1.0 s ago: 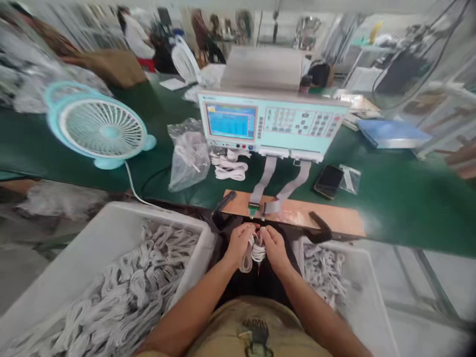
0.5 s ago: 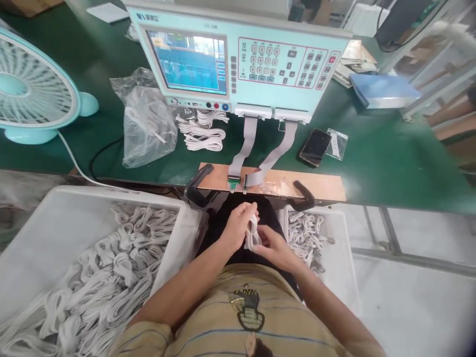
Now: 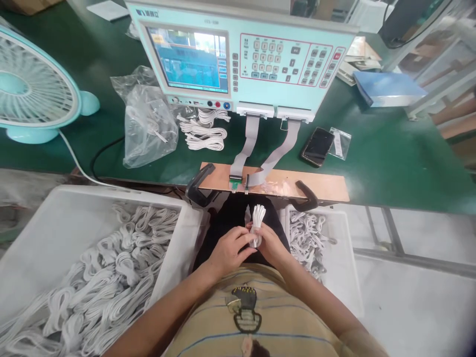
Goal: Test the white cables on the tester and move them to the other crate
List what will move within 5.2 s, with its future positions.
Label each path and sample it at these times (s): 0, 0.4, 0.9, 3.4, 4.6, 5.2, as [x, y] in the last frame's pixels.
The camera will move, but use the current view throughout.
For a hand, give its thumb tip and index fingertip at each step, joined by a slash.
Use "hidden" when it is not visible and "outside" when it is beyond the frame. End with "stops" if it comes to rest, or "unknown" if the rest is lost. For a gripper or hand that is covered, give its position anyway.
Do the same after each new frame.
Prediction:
coiled white cable: [257, 224] [241, 240] [241, 239] [244, 213] [242, 212] [252, 226]
coiled white cable: hidden hidden hidden hidden [131, 249] [240, 234]
coiled white cable: hidden hidden hidden hidden [114, 249] [225, 239]
left hand: [253, 250]/[258, 239] [238, 223]/[244, 227] [241, 220]/[240, 227] [109, 266]/[112, 253] [137, 218]/[147, 216] [239, 202]/[240, 211]
right hand: [257, 228]/[251, 225] [250, 234]/[247, 223] [245, 231]/[241, 233] [242, 195]/[244, 195] [243, 195]/[243, 197] [254, 206]/[258, 214]

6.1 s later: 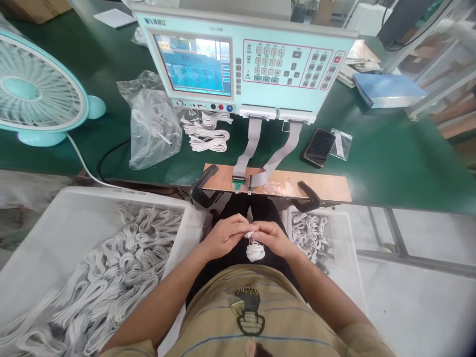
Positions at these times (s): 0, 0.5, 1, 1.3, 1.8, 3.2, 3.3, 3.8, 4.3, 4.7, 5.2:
coiled white cable: [255, 249] [254, 241] [241, 241] [248, 232] [248, 216] [246, 213] [247, 213] [246, 213] [245, 215] [245, 222] hidden
coiled white cable: hidden hidden hidden hidden [230, 227] [230, 221] [231, 222] [229, 226] [230, 229] [238, 233] [251, 237]
left hand: [244, 234]/[256, 229] [247, 228]/[250, 225] [241, 217]/[242, 221] [243, 216]/[244, 219] [242, 205]/[243, 209] [236, 198]/[239, 207] [237, 198]/[240, 205] [239, 194]/[241, 204] [237, 194]/[240, 203] [242, 203]/[245, 209] [247, 198]/[249, 208]
right hand: [254, 235]/[250, 240] [255, 226]/[255, 227] [249, 242]/[238, 238] [251, 219]/[246, 223] [248, 201]/[244, 204] [247, 197]/[244, 199] [247, 197]/[244, 199] [248, 195]/[243, 198] [246, 195]/[244, 199] [246, 200]/[246, 208] [268, 242]/[264, 236]

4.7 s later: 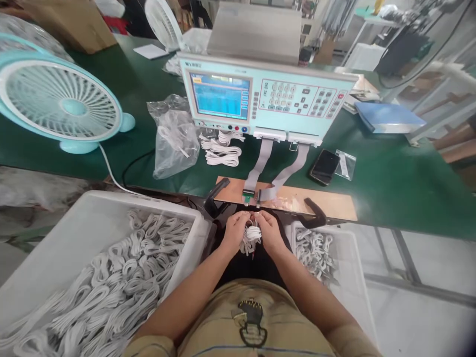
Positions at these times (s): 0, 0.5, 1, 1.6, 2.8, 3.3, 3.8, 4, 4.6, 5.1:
coiled white cable: [246, 245] [259, 249] [265, 233] [260, 272] [254, 228] [251, 226] [251, 226] [251, 226] [251, 225] [247, 227]
left hand: [251, 215]/[254, 221] [256, 211]/[257, 221] [269, 261]/[271, 255] [258, 263]/[262, 266] [246, 211]/[246, 219] [249, 207]/[251, 212] [155, 234]/[154, 229] [152, 251]/[144, 245] [156, 247]/[148, 249] unknown
right hand: [256, 213]/[255, 221] [275, 256]/[271, 250] [264, 239]/[263, 243] [262, 265]/[258, 267] [257, 210]/[257, 214] [257, 210]/[257, 214] [254, 211]/[256, 211] stops

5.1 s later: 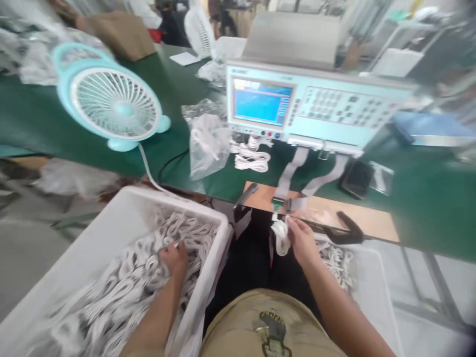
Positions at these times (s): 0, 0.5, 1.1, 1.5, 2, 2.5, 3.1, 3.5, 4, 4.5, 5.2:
coiled white cable: [280, 237] [288, 237] [300, 253] hidden hidden hidden hidden hidden hidden hidden hidden
coiled white cable: hidden [181, 234] [285, 260] [295, 277] [295, 271] [291, 244] [295, 242] [297, 242] [292, 241] [290, 238] [291, 242]
coiled white cable: hidden [160, 228] [267, 266] [269, 265] [272, 264] [274, 263] [270, 258] [267, 255] [264, 252] [268, 250] [271, 253]
right hand: [290, 220]/[287, 220] [294, 219]/[289, 223] [299, 233]/[301, 243] [322, 266]/[318, 263] [301, 262]/[291, 261] [295, 228]/[289, 232] [294, 221]/[291, 226] [295, 221]/[291, 227] [293, 221]/[289, 225] stops

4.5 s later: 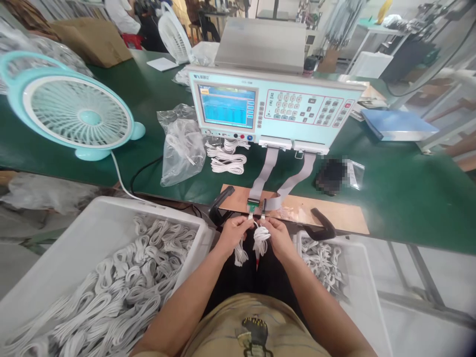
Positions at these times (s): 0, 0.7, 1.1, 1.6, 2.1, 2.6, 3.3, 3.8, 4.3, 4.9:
coiled white cable: [261, 239] [262, 243] [283, 263] hidden hidden hidden hidden hidden hidden hidden
coiled white cable: [240, 253] [242, 256] [252, 266] [276, 262] [266, 265] [261, 253] [262, 242] [261, 237] stops
left hand: [254, 222]/[253, 230] [255, 216]/[255, 227] [256, 225]/[258, 232] [279, 252]/[279, 243] [264, 253]/[267, 256] [259, 235]/[260, 239] [256, 228]/[257, 232] [252, 220]/[254, 231] [251, 218]/[256, 229] [149, 311]/[142, 295]
right hand: [263, 222]/[261, 225] [263, 221]/[261, 225] [278, 241]/[284, 250] [273, 262]/[267, 263] [271, 254]/[272, 239] [267, 241]/[262, 243] [263, 223]/[260, 225] stops

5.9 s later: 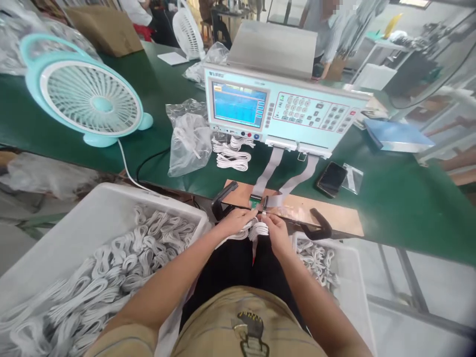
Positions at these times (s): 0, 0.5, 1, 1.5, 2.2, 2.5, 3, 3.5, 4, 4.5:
coiled white cable: [259, 230] [303, 276] hidden hidden hidden hidden hidden hidden hidden hidden
coiled white cable: [242, 231] [261, 242] [282, 254] [265, 257] [260, 234] stops
coiled white cable: [227, 239] [243, 263] [244, 266] [239, 270] [239, 256] [236, 251] [246, 237] [247, 239] stops
left hand: [255, 210]/[253, 219] [255, 239]/[259, 232] [259, 241]/[264, 242] [260, 254]/[263, 254] [252, 229]/[256, 227] [252, 226]/[254, 225] [253, 214]/[254, 224] [254, 213]/[256, 222] [256, 209]/[255, 222] [255, 213]/[256, 223]
right hand: [264, 215]/[259, 217] [297, 254]/[301, 263] [291, 250]/[290, 244] [275, 253]/[271, 245] [266, 219]/[263, 223] [265, 217]/[262, 222] [265, 216]/[262, 218] [265, 216]/[260, 216] [264, 215]/[259, 214] [262, 216]/[260, 221]

